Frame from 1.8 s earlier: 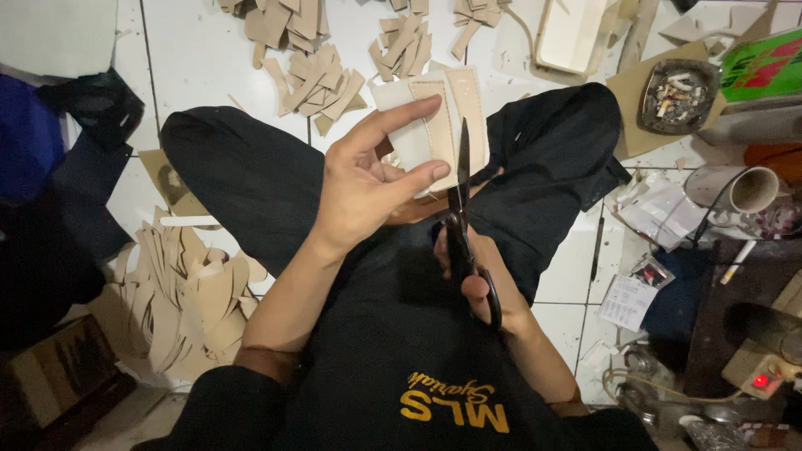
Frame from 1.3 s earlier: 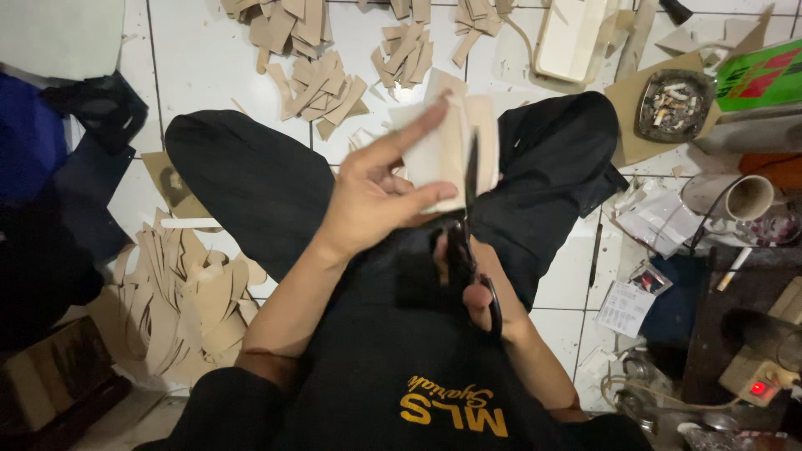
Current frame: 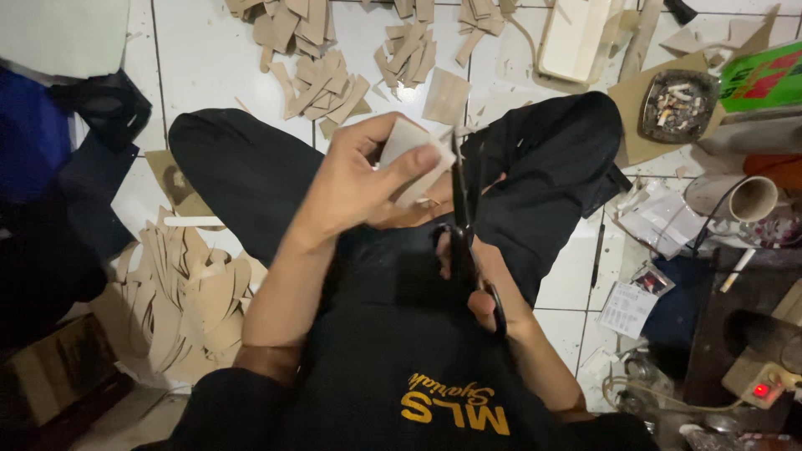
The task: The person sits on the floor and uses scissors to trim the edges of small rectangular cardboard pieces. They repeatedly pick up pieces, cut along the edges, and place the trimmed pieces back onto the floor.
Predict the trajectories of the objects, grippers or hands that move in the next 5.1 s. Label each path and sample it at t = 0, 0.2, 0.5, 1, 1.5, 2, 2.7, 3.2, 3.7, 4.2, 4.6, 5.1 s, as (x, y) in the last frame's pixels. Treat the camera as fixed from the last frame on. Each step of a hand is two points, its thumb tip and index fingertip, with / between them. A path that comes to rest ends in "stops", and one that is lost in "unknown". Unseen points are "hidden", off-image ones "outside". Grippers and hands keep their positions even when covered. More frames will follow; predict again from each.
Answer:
large black scissors: (462, 228) (461, 228) (460, 225) (466, 222) (575, 168) (448, 230) (455, 224) (460, 231) (462, 218) (462, 210) (460, 226) (464, 221)
beige cardboard piece: (416, 157) (422, 180) (421, 189) (418, 207) (470, 151) (444, 125) (444, 138) (450, 166) (456, 185) (456, 193) (445, 182) (454, 184)
left hand: (442, 157)/(425, 159) (449, 188)/(427, 184) (459, 201)/(430, 199) (452, 225)/(430, 199) (441, 196)/(434, 171) (423, 160)/(415, 102) (432, 178)/(421, 119) (437, 170)/(437, 135) (447, 188)/(446, 152) (449, 194)/(442, 158) (434, 182)/(428, 153) (449, 186)/(441, 154)
right hand: (487, 310)/(438, 256) (487, 316)/(434, 246) (486, 312)/(437, 241) (477, 292)/(455, 271) (466, 187)/(489, 184) (462, 283)/(416, 238) (478, 291)/(448, 272) (493, 286)/(440, 267) (482, 285)/(438, 222) (432, 272)/(432, 256) (480, 295)/(423, 249) (471, 290)/(428, 259)

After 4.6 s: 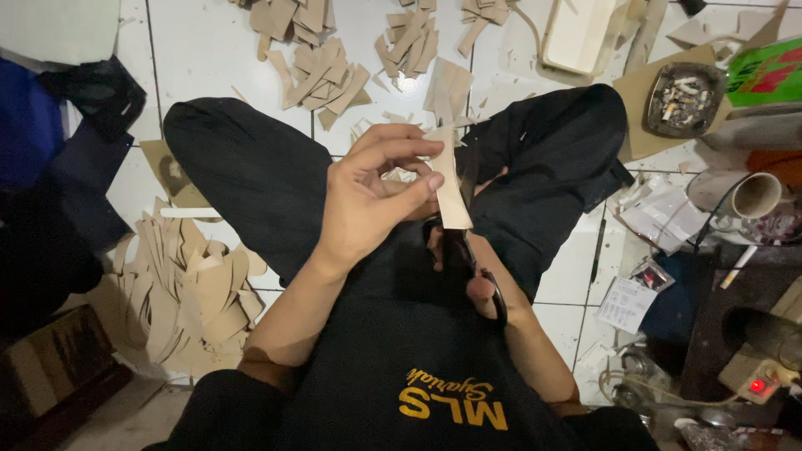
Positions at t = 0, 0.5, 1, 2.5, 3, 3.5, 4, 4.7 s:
large black scissors: (462, 223) (467, 218) (522, 166) (522, 159) (520, 157) (525, 157) (533, 163) (485, 212)
beige cardboard piece: (449, 178) (459, 181) (451, 147) hidden hidden hidden hidden hidden
narrow beige cardboard piece: hidden hidden hidden hidden hidden hidden (410, 141) (435, 129)
left hand: (437, 178)/(432, 149) (453, 183)/(445, 150) (441, 144)/(430, 120) (439, 144)/(443, 132) (432, 156)/(435, 142) (434, 152)/(437, 146) (406, 145)/(402, 136) (445, 123)/(437, 128)
right hand: (483, 294)/(424, 245) (474, 289)/(429, 256) (525, 193)/(482, 208) (518, 173)/(491, 191) (510, 172)/(489, 189) (516, 174)/(494, 191) (529, 177)/(498, 194) (495, 250)/(459, 231)

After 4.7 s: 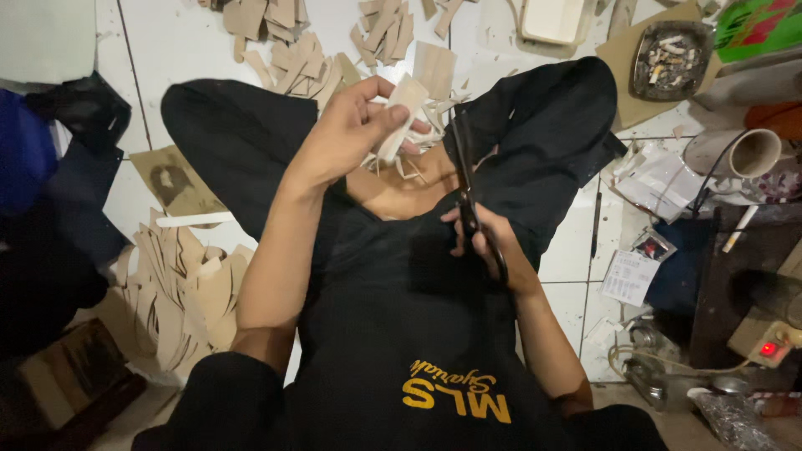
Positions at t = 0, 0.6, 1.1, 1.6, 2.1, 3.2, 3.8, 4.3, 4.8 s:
large black scissors: (466, 195) (442, 200) (451, 198) (507, 124) (502, 116) (494, 122) (516, 91) (511, 137) (491, 133)
narrow beige cardboard piece: (401, 115) (401, 168) (412, 167) (454, 155) (449, 152) (445, 157) (456, 135) (422, 164) (400, 174)
left hand: (409, 108)/(403, 114) (414, 168)/(416, 172) (424, 167)/(424, 170) (407, 62)/(399, 52) (393, 39)/(380, 32) (462, 1)/outside (453, 138)/(452, 128) (412, 157)/(402, 155) (394, 178)/(389, 162)
right hand: (477, 233)/(444, 218) (468, 259)/(423, 225) (459, 225)/(451, 240) (456, 156)/(478, 153) (452, 150)/(473, 155) (448, 151)/(465, 155) (447, 158)/(476, 137) (442, 189)/(473, 167) (418, 188)/(446, 167)

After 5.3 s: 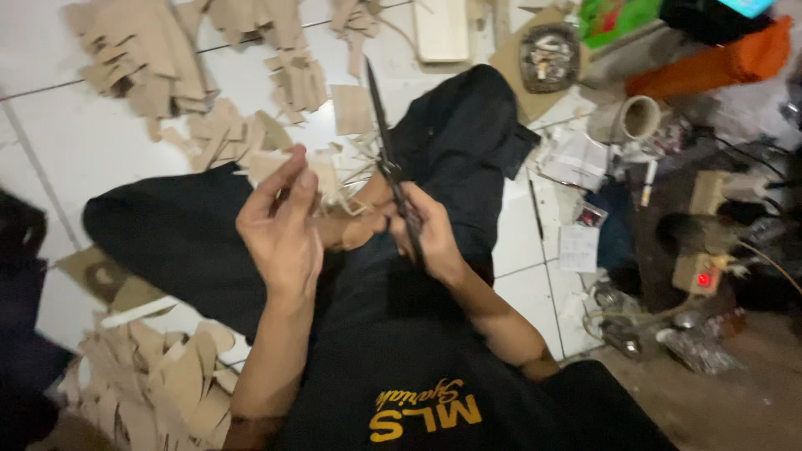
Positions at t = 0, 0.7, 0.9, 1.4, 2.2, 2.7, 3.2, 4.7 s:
large black scissors: (390, 169) (380, 214) (377, 237) (377, 240) (384, 235) (381, 233) (376, 231) (368, 244)
narrow beige cardboard piece: (288, 172) (301, 160) (287, 141) (319, 164) (339, 182) (342, 185) (333, 190) (301, 176)
left hand: (316, 175)/(298, 158) (332, 177)/(296, 140) (314, 181)/(248, 124) (339, 201)/(304, 148) (358, 226)/(318, 150) (358, 222)/(323, 152) (341, 204)/(311, 153) (323, 212)/(287, 148)
right hand: (380, 220)/(382, 208) (412, 286)/(361, 240) (414, 302)/(367, 259) (417, 305)/(356, 263) (412, 307)/(370, 275) (404, 295)/(384, 282) (392, 284)/(384, 280) (407, 305)/(360, 269)

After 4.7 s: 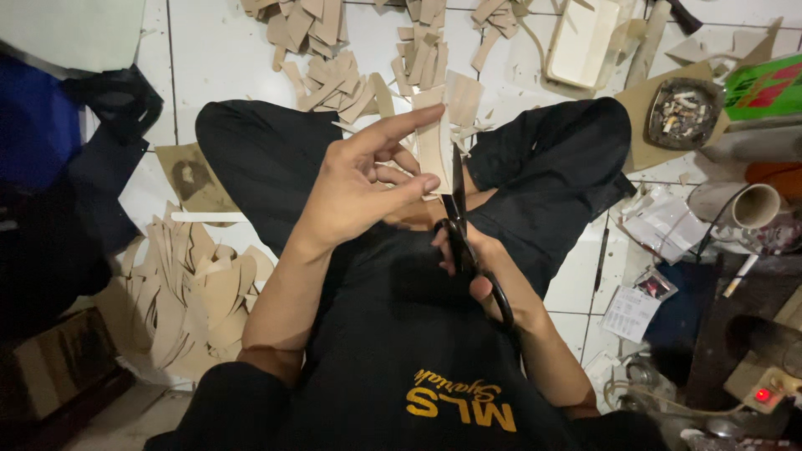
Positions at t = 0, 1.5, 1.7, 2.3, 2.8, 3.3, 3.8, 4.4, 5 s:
large black scissors: (457, 228) (471, 220) (478, 216) (481, 207) (510, 184) (508, 181) (461, 214) (484, 211) (486, 213)
narrow beige cardboard piece: (432, 142) (463, 184) (469, 191) (458, 178) hidden hidden hidden hidden hidden
square beige cardboard piece: (462, 99) (462, 99) (462, 99) (462, 99) (462, 99) (465, 101) (498, 27) (509, 111) (513, 114)
left hand: (437, 182)/(432, 111) (454, 184)/(444, 148) (460, 190)/(449, 158) (448, 175)/(432, 147) (479, 41)/(461, 39) (456, 113)/(446, 103) (440, 85)/(438, 47) (471, 165)/(470, 100) (472, 169)/(470, 102)
right hand: (485, 298)/(433, 250) (448, 261)/(432, 259) (451, 256)/(432, 259) (481, 215)/(455, 243) (520, 200)/(482, 217) (517, 196)/(481, 215) (461, 243)/(443, 233) (511, 277)/(444, 237) (518, 282)/(446, 236)

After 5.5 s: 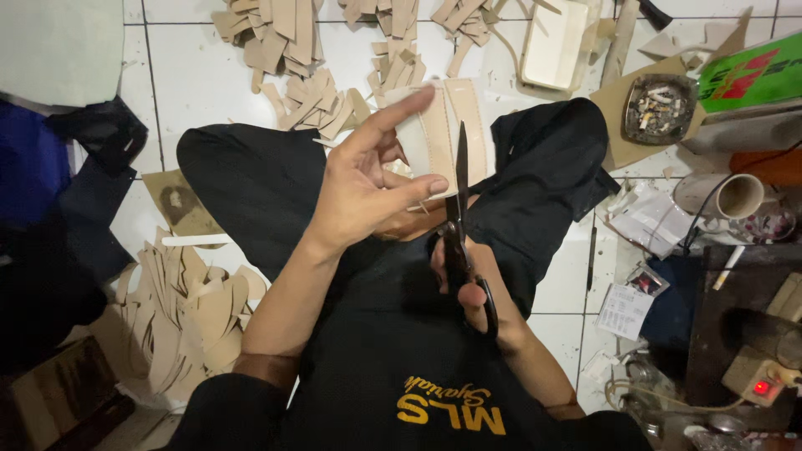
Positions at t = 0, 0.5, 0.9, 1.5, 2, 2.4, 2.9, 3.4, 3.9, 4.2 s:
large black scissors: (459, 225) (461, 227) (468, 229) (454, 235) (452, 223) (448, 220) (481, 186) (532, 170) (451, 235) (446, 253)
square beige cardboard piece: (436, 138) (442, 159) (447, 181) (397, 168) (417, 188) (409, 186) (419, 248) (442, 180) (379, 96) (419, 160)
left hand: (442, 185)/(427, 103) (447, 211)/(435, 112) (453, 229)/(449, 135) (411, 176)/(415, 175) (429, 191)/(424, 199) (418, 185)/(414, 195) (427, 276)/(423, 242) (430, 208)/(425, 173) (375, 127)/(357, 82) (417, 172)/(413, 126)
right hand: (484, 298)/(445, 274) (482, 300)/(442, 275) (489, 304)/(446, 275) (476, 311)/(435, 262) (465, 295)/(430, 243) (467, 302)/(439, 269) (429, 257)/(436, 233) (443, 210)/(465, 195) (456, 284)/(428, 241) (466, 308)/(418, 261)

